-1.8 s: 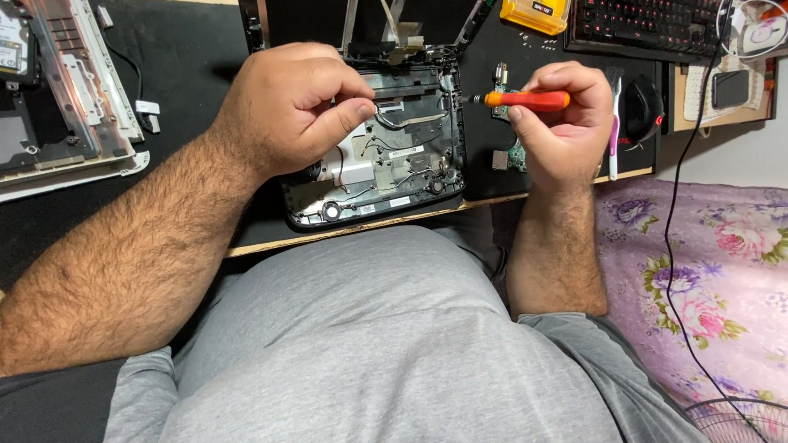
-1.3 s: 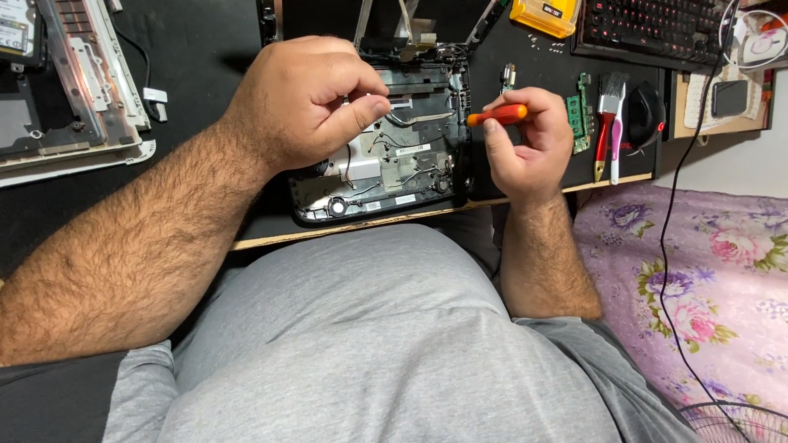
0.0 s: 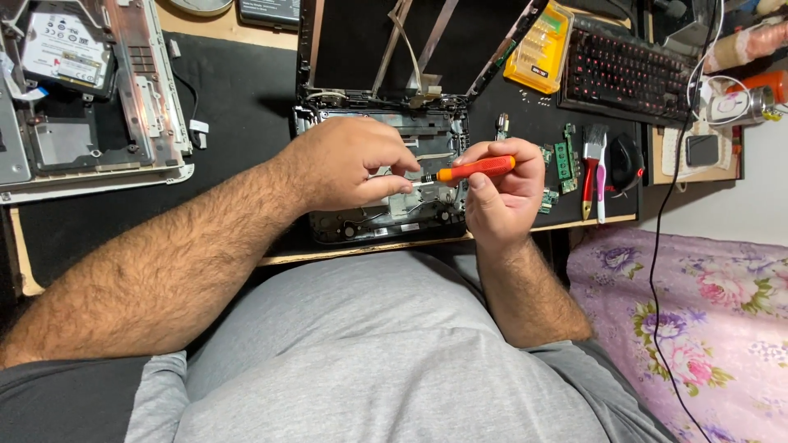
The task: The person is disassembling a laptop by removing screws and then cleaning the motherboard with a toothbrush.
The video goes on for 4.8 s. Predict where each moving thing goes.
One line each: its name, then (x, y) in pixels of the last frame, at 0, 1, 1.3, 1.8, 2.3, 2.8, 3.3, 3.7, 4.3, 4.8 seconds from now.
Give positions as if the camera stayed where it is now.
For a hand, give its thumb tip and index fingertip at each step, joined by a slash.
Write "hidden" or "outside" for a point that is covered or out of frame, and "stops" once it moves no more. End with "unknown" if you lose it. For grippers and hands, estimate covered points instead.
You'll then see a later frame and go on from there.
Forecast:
orange and red screwdriver: (465, 171) (467, 182) (464, 184) (464, 186) (467, 184) (463, 166) (400, 148) (397, 149) (397, 145) (389, 153)
left hand: (416, 186)/(409, 172) (412, 171)/(416, 170) (412, 172)/(417, 170) (415, 167)/(417, 166) (411, 169)/(414, 170) (394, 159)/(408, 133) (352, 181)/(345, 164) (344, 174)/(339, 164) (346, 175)/(339, 163) (361, 160)/(352, 158)
right hand: (478, 175)/(500, 148) (468, 194)/(502, 177) (467, 199)/(502, 186) (470, 203)/(502, 189) (473, 198)/(506, 185) (468, 178)/(498, 154) (402, 155)/(416, 126) (399, 154)/(410, 127) (398, 150)/(410, 122) (384, 163)/(392, 143)

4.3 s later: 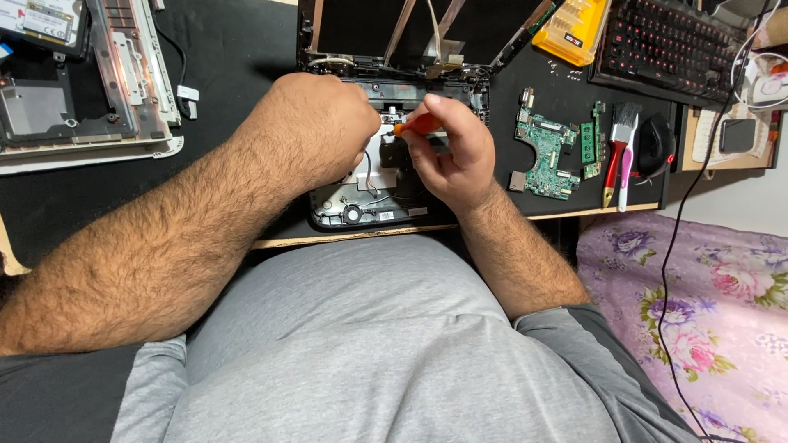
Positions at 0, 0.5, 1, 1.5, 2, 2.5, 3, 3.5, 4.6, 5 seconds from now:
left hand: (355, 154)/(347, 140) (372, 140)/(362, 136) (367, 130)/(357, 138) stops
right hand: (413, 130)/(429, 100) (397, 146)/(408, 124) (397, 139)/(409, 121) (403, 131)/(401, 114) (391, 139)/(406, 124) (399, 130)/(404, 118) (396, 124)/(413, 115) (399, 127)/(405, 112) (400, 124)/(412, 109) (398, 133)/(415, 119)

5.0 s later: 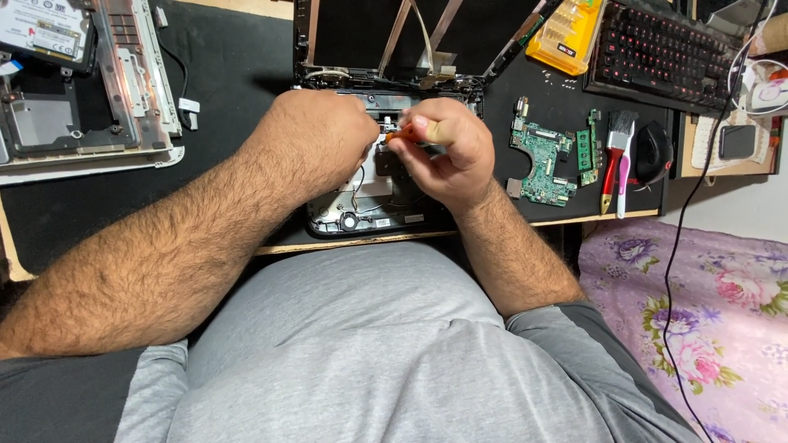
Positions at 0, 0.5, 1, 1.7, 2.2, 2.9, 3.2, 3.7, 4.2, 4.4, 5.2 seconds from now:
orange and red screwdriver: (399, 134) (488, 118) (483, 119) (414, 133) (502, 110) (492, 131) (507, 128) (494, 136) (476, 140) (473, 142) (495, 146)
left hand: (362, 141)/(353, 149) (363, 151)/(355, 164) (360, 151)/(349, 159) (349, 149)/(355, 152) (337, 156)/(351, 165) (361, 160)/(358, 156) (365, 162)/(359, 160) (419, 174)/(411, 153) (420, 174)/(421, 166) (420, 171)/(420, 168) (421, 151)/(436, 142)
right hand: (391, 141)/(407, 128) (495, 120)/(521, 114) (487, 120)/(514, 114) (419, 140)/(427, 124) (524, 102)/(540, 92) (505, 116)/(515, 107) (527, 114)/(539, 107) (528, 133)/(549, 113) (508, 139)/(531, 119) (502, 141)/(527, 121) (535, 157)/(566, 137)

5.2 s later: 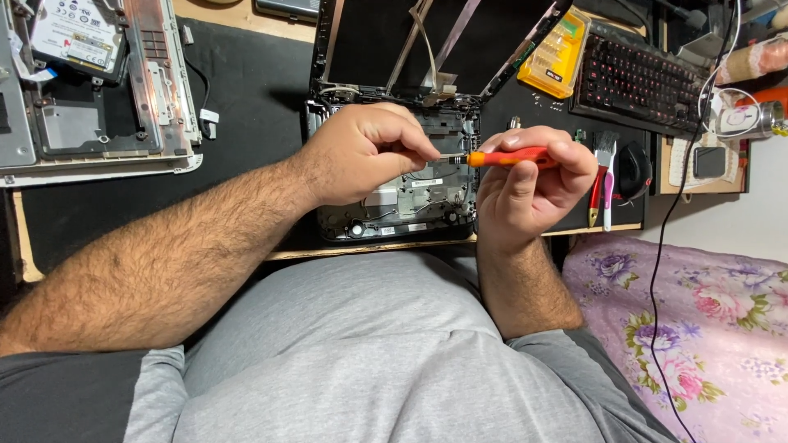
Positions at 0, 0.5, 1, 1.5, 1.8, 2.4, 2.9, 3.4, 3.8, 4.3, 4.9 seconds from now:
orange and red screwdriver: (495, 158) (488, 164) (487, 165) (484, 168) (477, 169) (452, 154) (349, 152) (340, 153) (338, 152) (326, 152) (338, 147)
left hand: (426, 162)/(441, 154) (423, 161)/(431, 145) (422, 163)/(431, 144) (421, 163)/(429, 147) (420, 162)/(428, 147) (417, 148)/(413, 125) (306, 149)/(314, 145) (308, 165)/(313, 165) (305, 167)/(315, 164) (322, 185)/(315, 161) (341, 166)/(327, 153)
right hand: (531, 167)/(558, 150) (522, 181)/(553, 166) (522, 184)/(552, 170) (513, 184)/(543, 169) (500, 188)/(531, 172) (474, 166)/(506, 139) (358, 158)/(358, 136) (346, 156)/(349, 138) (343, 154)/(344, 137) (335, 166)/(339, 146) (326, 162)/(362, 147)

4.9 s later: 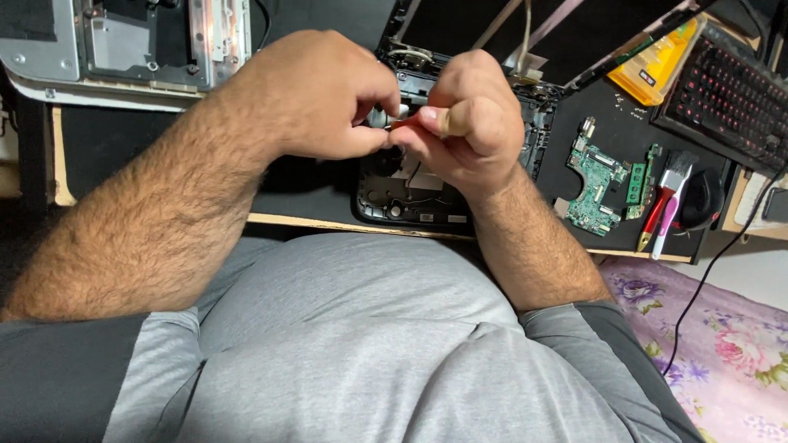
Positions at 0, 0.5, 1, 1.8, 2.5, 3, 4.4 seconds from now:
orange and red screwdriver: (410, 123) (411, 121) (411, 116) (409, 126) (424, 114) (410, 128) (409, 119)
left hand: (401, 142)/(387, 124) (398, 132)/(403, 130) (406, 127)/(399, 124) (399, 144)/(403, 127) (416, 137)/(406, 118) (405, 144)/(396, 134) (401, 132)/(401, 137)
right hand: (393, 137)/(437, 128) (407, 136)/(408, 123) (416, 129)/(407, 107) (406, 141)/(422, 131) (408, 109)/(445, 124) (389, 143)/(406, 133) (394, 139)/(408, 118)

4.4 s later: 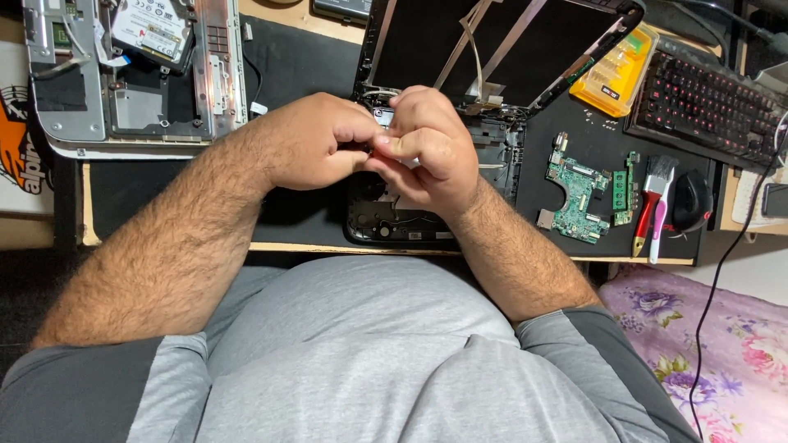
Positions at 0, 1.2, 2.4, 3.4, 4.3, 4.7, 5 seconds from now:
orange and red screwdriver: (377, 146) hidden hidden hidden (378, 158) (549, 146) (535, 172)
left hand: (376, 159)/(376, 164) (386, 176)/(386, 158) (393, 176)/(390, 146) (359, 167)/(360, 148) (354, 170)/(358, 156) stops
right hand: (365, 164)/(376, 146) (372, 150)/(386, 134) (372, 158)/(401, 136) (358, 161)/(374, 148) (379, 159)/(377, 151) (563, 143)/(591, 141) (543, 165)/(562, 162)

